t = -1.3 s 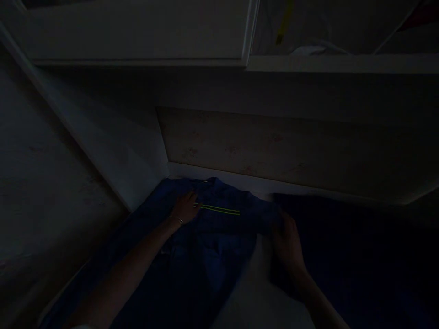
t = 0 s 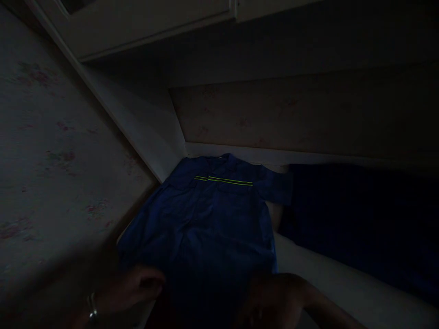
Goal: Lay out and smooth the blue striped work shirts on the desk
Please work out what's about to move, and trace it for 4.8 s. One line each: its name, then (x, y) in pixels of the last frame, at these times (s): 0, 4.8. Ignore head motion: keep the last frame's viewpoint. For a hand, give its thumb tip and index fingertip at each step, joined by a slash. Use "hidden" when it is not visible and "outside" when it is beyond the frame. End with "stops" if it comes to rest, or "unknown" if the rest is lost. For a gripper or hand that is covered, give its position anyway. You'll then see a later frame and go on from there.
navy shirt with reflective stripe: (360, 219) (212, 227)
right hand: outside (304, 204)/(297, 200)

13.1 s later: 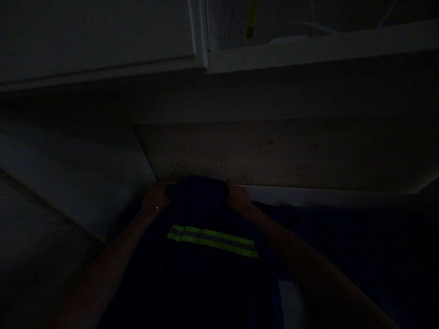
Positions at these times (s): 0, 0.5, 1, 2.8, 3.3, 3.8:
navy shirt with wide reflective stripe: (199, 274) (204, 280) (197, 304) (197, 304) hidden hidden
navy striped shirt with chest logos: (367, 256) (367, 256) (409, 299) outside hidden (186, 273)
left hand: (168, 198)/(172, 189) (190, 239)/(193, 228) (321, 303)/(310, 294) outside unknown
right hand: (226, 198)/(225, 187) (253, 232)/(244, 218) (434, 264)/outside outside unknown

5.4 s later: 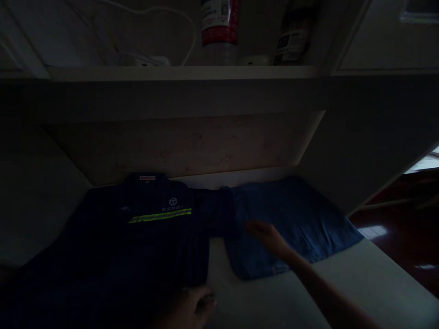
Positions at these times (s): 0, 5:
blue short-sleeved shirt with thin stripes: (292, 224) (143, 257)
left hand: (212, 303)/(216, 295) (127, 184)/(122, 170)
right hand: (248, 226)/(244, 228) (174, 181)/(178, 172)

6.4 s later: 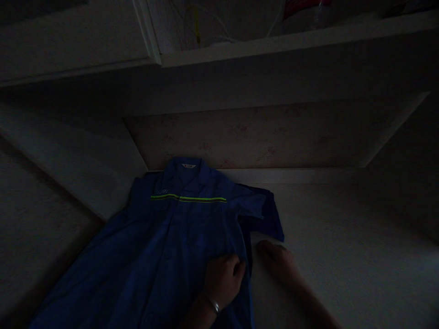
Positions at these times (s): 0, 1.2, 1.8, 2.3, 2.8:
blue short-sleeved shirt with thin stripes: (171, 251) (179, 260) (282, 286) (301, 291) (282, 286)
right hand: (261, 248)/(256, 253) (255, 214)/(252, 210) (345, 193)/(344, 189) (335, 232)/(324, 219) (324, 328)/(298, 284)

